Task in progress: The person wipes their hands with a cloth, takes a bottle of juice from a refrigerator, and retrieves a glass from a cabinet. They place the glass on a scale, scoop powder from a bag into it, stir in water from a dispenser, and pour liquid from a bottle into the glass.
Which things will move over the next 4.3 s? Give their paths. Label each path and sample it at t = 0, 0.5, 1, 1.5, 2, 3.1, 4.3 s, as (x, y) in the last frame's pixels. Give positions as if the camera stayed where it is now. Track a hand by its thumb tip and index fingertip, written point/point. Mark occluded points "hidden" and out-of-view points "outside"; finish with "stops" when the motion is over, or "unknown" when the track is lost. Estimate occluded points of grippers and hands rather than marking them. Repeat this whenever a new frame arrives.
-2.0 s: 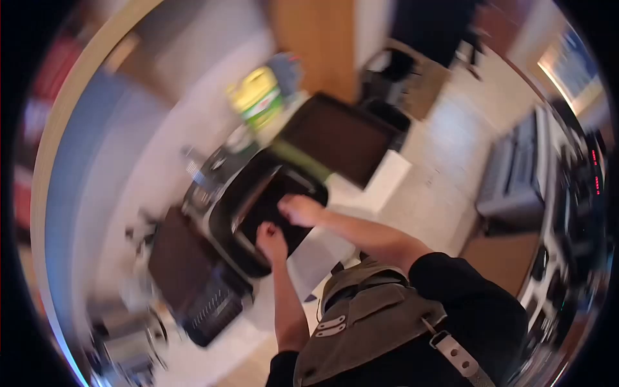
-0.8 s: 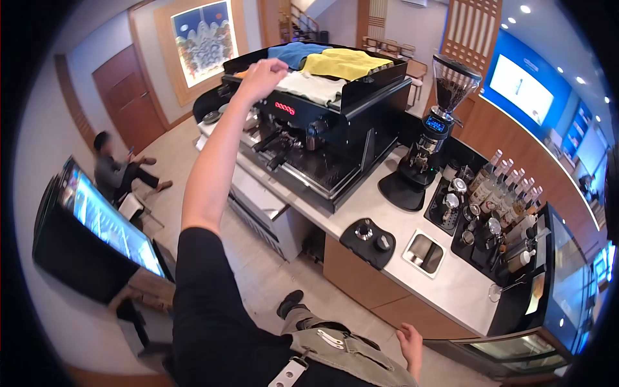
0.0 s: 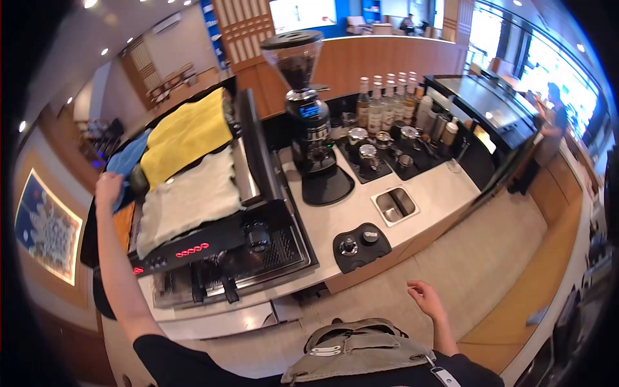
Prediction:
blue cloth: (127, 160) (380, 262) (534, 283) (541, 262) (548, 223) (567, 174) (562, 156)
left hand: (119, 175)/(116, 182) (452, 257)/(436, 254) (539, 322)/(535, 317) (557, 236)/(558, 238) (563, 216)/(561, 206) (584, 164)/(581, 168) (568, 155)/(565, 152)
right hand: (410, 291)/(409, 284) (423, 296)/(414, 286) (527, 289)/(526, 280) (555, 260)/(555, 249) (557, 224)/(558, 208) (571, 168)/(569, 170) (565, 154)/(561, 152)

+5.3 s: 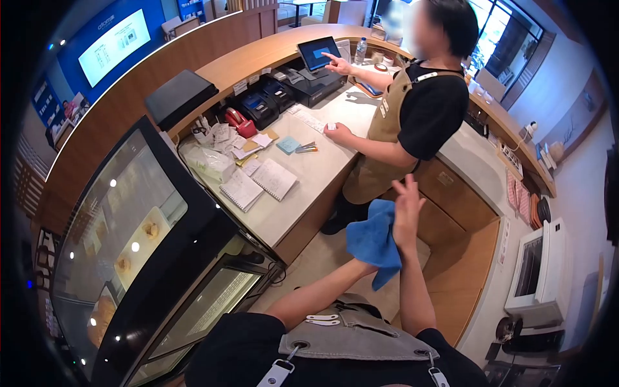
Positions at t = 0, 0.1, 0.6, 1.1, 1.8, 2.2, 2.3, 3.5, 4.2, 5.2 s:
blue cloth: (375, 242) (370, 242) (380, 245) (385, 250) (372, 236) (359, 229) (358, 229) (276, 354) outside hidden
left hand: (402, 234)/(401, 214) (394, 241)/(397, 223) (383, 227)/(393, 222) (400, 241)/(407, 230) (376, 234)/(384, 213) (350, 232)/(361, 206) (351, 225)/(361, 207) (274, 379)/(267, 371) unknown
right hand: (407, 197)/(399, 179) (444, 204)/(427, 177) (416, 220)/(394, 200) (404, 259)/(403, 211) (362, 261)/(359, 206) (344, 264)/(334, 219) (342, 263)/(331, 220) (267, 378)/(254, 369) outside unknown

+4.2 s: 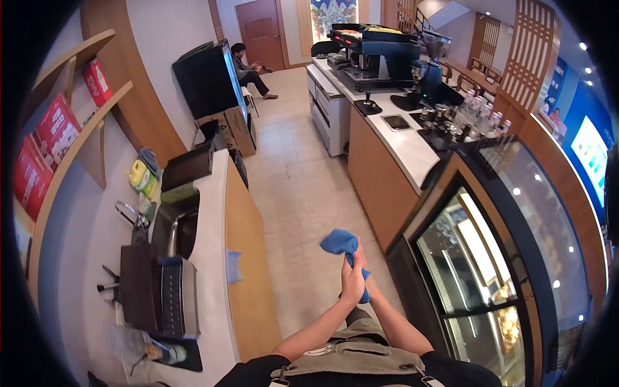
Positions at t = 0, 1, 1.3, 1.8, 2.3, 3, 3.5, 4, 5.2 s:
blue cloth: (346, 253) (320, 101) (336, 74) (335, 44) (338, 18) (356, 15) (372, 32) (372, 32) hidden
left hand: (355, 251)/(356, 244) (310, 87)/(313, 89) (319, 51)/(326, 48) (324, 30)/(335, 28) (331, 5)/(335, 2) (349, 5)/(352, 3) (367, 23)/(372, 20) (305, 42)/(306, 44) (225, 77)/(227, 81)
right hand: (353, 262)/(349, 246) (313, 85)/(314, 85) (324, 57)/(325, 62) (324, 27)/(327, 29) (345, 8)/(351, 6) (363, 5)/(369, 5) (378, 18)/(383, 13) (320, 43)/(321, 45) (263, 61)/(263, 63)

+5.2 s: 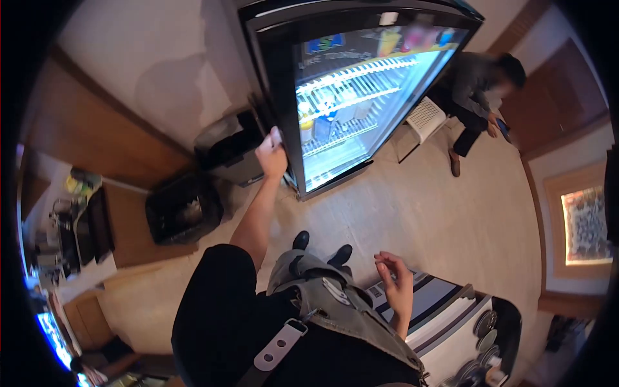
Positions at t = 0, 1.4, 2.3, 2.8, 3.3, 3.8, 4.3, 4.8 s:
glass refrigerator door: (360, 104) (472, 159) stops
orange juice bottle: (306, 118) (337, 169) (428, 190) (422, 262) (410, 248) (425, 220) (420, 208) (419, 206)
blue and white milk carton: (327, 114) (327, 114) (327, 114) (328, 116) (312, 117) stops
left hand: (276, 128)/(279, 142) (320, 179)/(317, 162) (381, 214)/(401, 176) (346, 135)/(315, 126) (300, 118)/(302, 112) (322, 132)/(309, 131) (362, 113)/(344, 99) (361, 111)/(343, 96)
right hand: (380, 265)/(382, 255) (384, 236)/(396, 217) (454, 190)/(482, 160) (432, 267)/(456, 254) (399, 253)/(422, 239) (411, 223)/(431, 215) (406, 212)/(426, 207) (405, 211)/(424, 203)

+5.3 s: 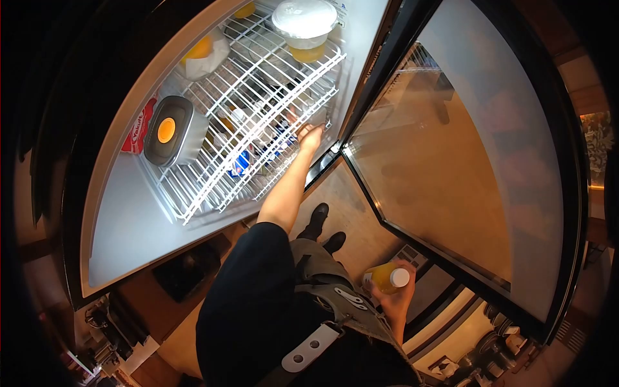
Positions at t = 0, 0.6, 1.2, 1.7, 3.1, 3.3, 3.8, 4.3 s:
orange juice bottle: (386, 279) (388, 286) (425, 299) (433, 289) outside outside outside outside
dark drink carton: hidden (286, 123) (286, 138) (308, 225) outside outside outside outside
left hand: (319, 122)/(291, 112) (284, 121)/(271, 99) (294, 138)/(282, 118) (305, 231)/(296, 211) outside outside outside outside
right hand: (371, 283)/(395, 266) (374, 290)/(398, 273) (422, 304)/(449, 298) (430, 299)/(467, 284) outside outside outside outside

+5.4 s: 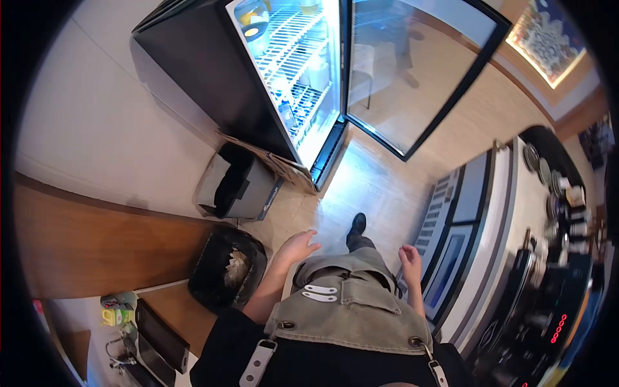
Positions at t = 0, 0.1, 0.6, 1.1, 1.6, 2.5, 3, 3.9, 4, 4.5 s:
glass refrigerator door: (416, 68) (416, 68) (416, 68) (416, 68) (416, 68) (416, 68) (416, 68) (416, 68) (416, 68) (421, 53)
pale green juice bottle: hidden hidden hidden hidden hidden (283, 98) (291, 88) (349, 75) (377, 74) (496, 210)
left hand: (319, 246)/(314, 232) (329, 229)/(323, 217) (341, 138)/(334, 133) (326, 135)/(315, 140) (342, 148)/(331, 156) (347, 150)/(335, 158) (306, 113)/(290, 126) (308, 120)/(295, 122) (326, 130)/(318, 129) (470, 4)/outside
right hand: (401, 252)/(403, 249) (401, 216)/(402, 214) (320, 98)/(318, 93) (290, 98)/(289, 87) (289, 93)/(288, 82) (284, 101)/(282, 89) (295, 96)/(292, 83) (347, 83)/(351, 66) (378, 83)/(387, 60) (519, 217)/(516, 214)

